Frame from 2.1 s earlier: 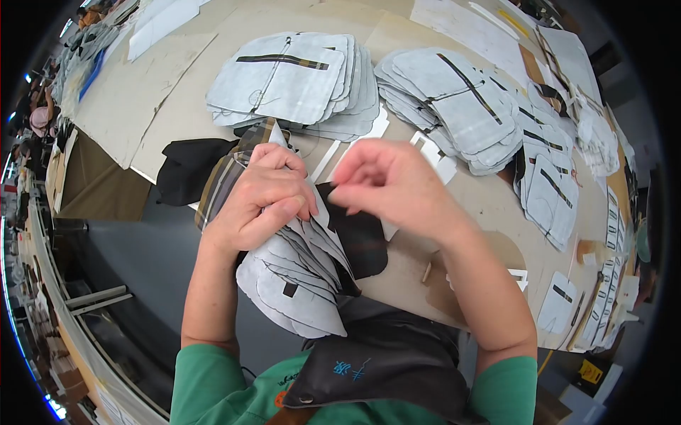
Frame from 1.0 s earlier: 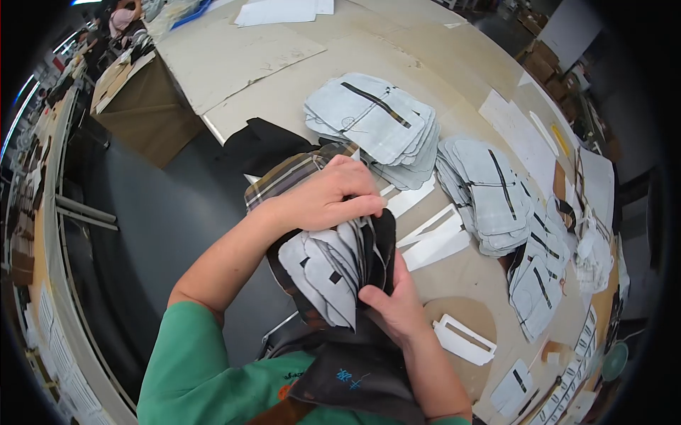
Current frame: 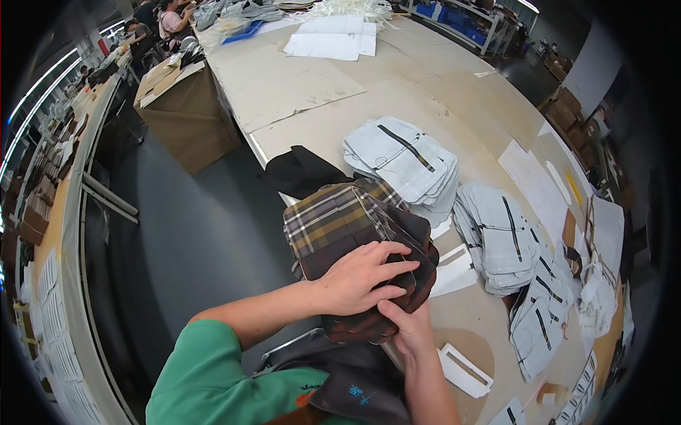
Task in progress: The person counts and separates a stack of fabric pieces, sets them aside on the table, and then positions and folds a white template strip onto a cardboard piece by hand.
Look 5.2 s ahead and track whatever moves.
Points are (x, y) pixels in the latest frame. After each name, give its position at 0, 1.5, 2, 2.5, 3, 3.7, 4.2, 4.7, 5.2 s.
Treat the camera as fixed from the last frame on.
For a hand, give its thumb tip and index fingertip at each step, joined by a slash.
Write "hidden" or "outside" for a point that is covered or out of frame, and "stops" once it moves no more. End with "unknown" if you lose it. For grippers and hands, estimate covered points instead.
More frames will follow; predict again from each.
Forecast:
stack of plaid fabric pieces with pale backing: (356, 250) (376, 276) (386, 284) (368, 182) (303, 120) (295, 120) (300, 124) stops
left hand: (396, 292)/(416, 258) (290, 244)/(350, 250) (347, 285)/(368, 263) (302, 177)/(331, 166) (273, 114)/(277, 115) (270, 127)/(271, 125) (271, 132)/(251, 131) (326, 148)/(328, 126) (325, 151)/(333, 134)
right hand: (378, 304)/(393, 269) (432, 310)/(450, 265) (445, 307)/(450, 281) (448, 295)/(427, 264) (373, 312)/(375, 303) (375, 312)/(375, 306) (372, 315)/(372, 307) (376, 329)/(379, 314) outside

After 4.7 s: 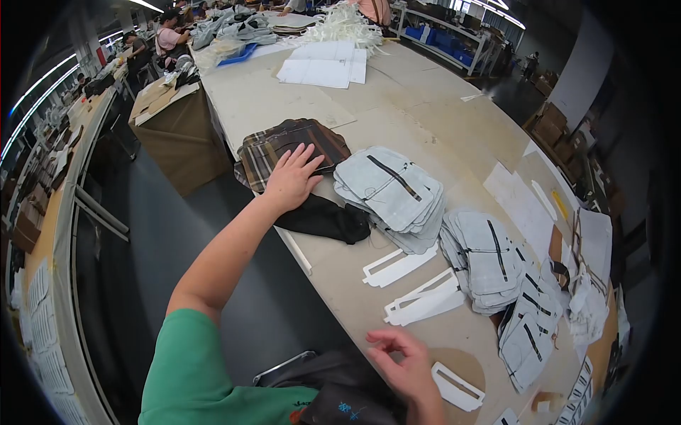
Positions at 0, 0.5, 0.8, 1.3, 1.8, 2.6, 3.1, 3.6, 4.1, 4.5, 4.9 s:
bunch of white slotted template strips: (458, 388) (458, 388) (458, 388) (458, 388) (458, 388) (458, 388) (461, 393) (463, 392) (451, 399) stops
left hand: (317, 179)/(319, 157) (316, 181)/(324, 164) (315, 182)/(324, 165) (391, 242)/(406, 187) (396, 230)/(414, 197) (393, 220)/(414, 196) (433, 401)/(472, 370) (439, 395)/(468, 377) (429, 398)/(455, 388) stops
right hand: (368, 350)/(370, 337) outside outside (483, 390)/(487, 378) (501, 378)/(504, 369) (493, 411)/(499, 402) (464, 413)/(488, 390) (466, 413)/(484, 394) (481, 420)/(485, 414) (477, 414)/(479, 415) (477, 413)/(479, 415)

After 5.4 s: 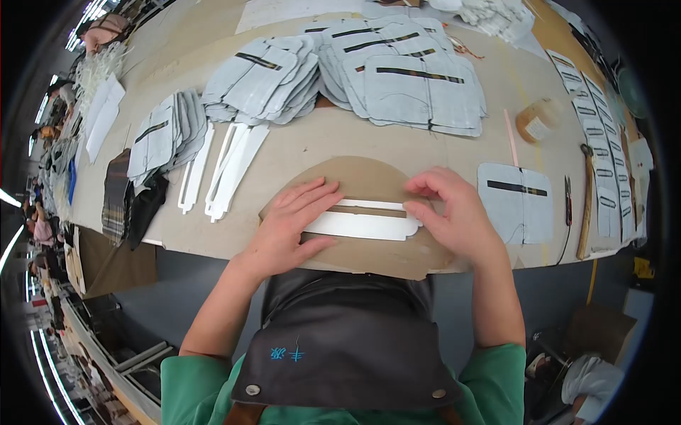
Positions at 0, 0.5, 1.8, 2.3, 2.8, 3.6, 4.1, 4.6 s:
bunch of white slotted template strips: (358, 220) (345, 217) (354, 216) (352, 214) (351, 218) (344, 224) (343, 213) (373, 184)
left hand: (330, 241)/(342, 197) (284, 238)/(276, 196) (376, 283)/(392, 215) (371, 250)/(387, 210) (370, 244)/(383, 204) (327, 246)/(322, 206) (259, 226)/(248, 215) (281, 217)/(277, 234)
right hand: (411, 209)/(415, 192) (370, 241)/(361, 203) (423, 216)/(420, 205) (427, 235)/(427, 219) (417, 231)/(422, 216) (339, 240)/(350, 209) (352, 244)/(354, 225) (345, 198)/(342, 185)

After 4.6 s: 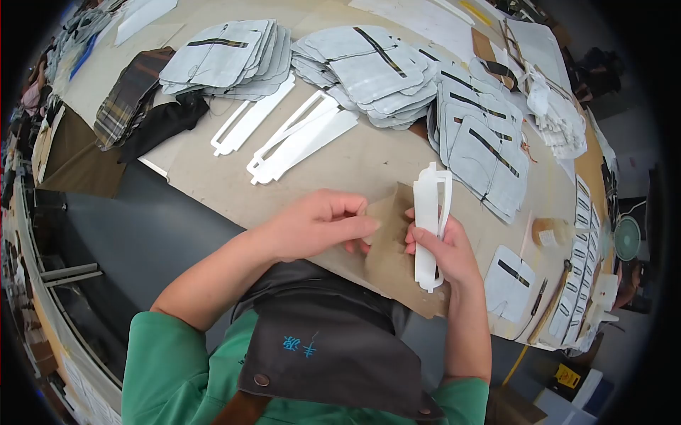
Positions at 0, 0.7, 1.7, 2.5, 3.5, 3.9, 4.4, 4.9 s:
rounded brown cardboard piece: (398, 249) (505, 266) (379, 188) (384, 235) stops
bunch of white slotted template strips: (431, 225) (493, 322) (487, 172) (425, 209) (400, 227) (400, 232) (398, 231) (394, 230)
left hand: (371, 227)/(353, 239) (408, 301)/(432, 269) (337, 193)/(342, 172) (345, 252)/(366, 220) (355, 212)/(373, 201) (368, 207)/(372, 189) (360, 212)/(362, 188) (346, 233)/(361, 190)
right hand: (413, 229)/(408, 214) (524, 284)/(541, 267) (462, 185)/(458, 175) (410, 220)/(405, 214) (431, 247)/(436, 236) (442, 246)/(442, 237) (426, 266)/(444, 232) (425, 266)/(442, 235)

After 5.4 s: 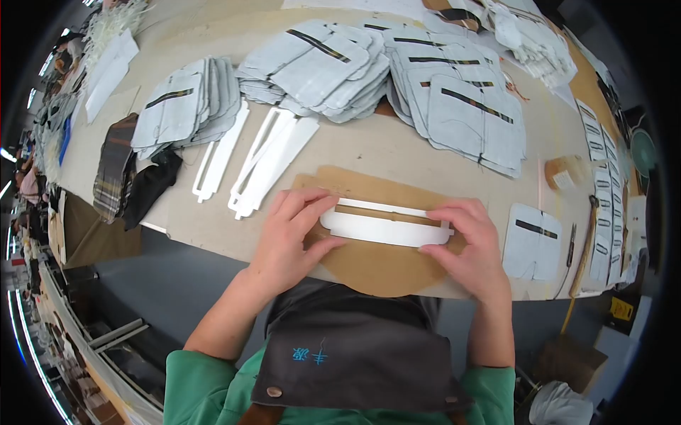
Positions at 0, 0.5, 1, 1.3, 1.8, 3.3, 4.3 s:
left hand: (334, 241)/(336, 200) (352, 239)/(364, 223) (352, 231)/(362, 222) unknown
right hand: (428, 247)/(438, 214) (402, 250)/(402, 229) (396, 233)/(402, 233) (397, 228)/(402, 231) (401, 222)/(404, 224) (392, 226)/(397, 230) (399, 233)/(403, 232)

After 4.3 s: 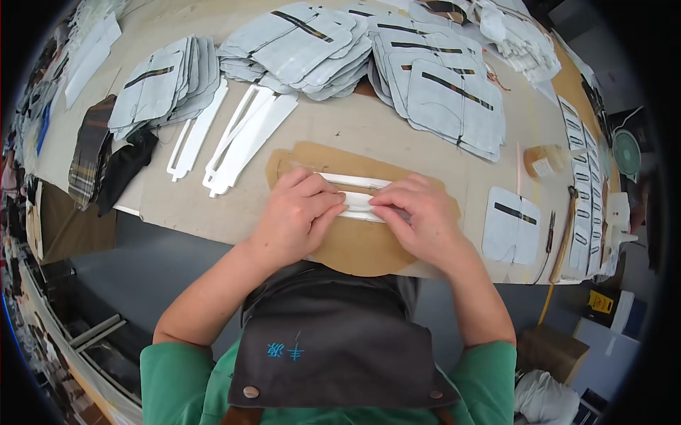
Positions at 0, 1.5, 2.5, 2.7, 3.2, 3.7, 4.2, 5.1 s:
left hand: (337, 207)/(341, 199) (339, 205)/(341, 200) (335, 206)/(340, 201) (335, 206)/(340, 201) (335, 207)/(340, 201) (339, 212)/(339, 202) (340, 225)/(336, 207) (345, 215)/(336, 209)
right hand: (378, 208)/(382, 208) (377, 212)/(377, 209) (374, 214)/(378, 211) (373, 213)/(378, 211) (373, 212)/(380, 214) (368, 220)/(371, 215) (366, 223)/(367, 210) (371, 202)/(376, 206)

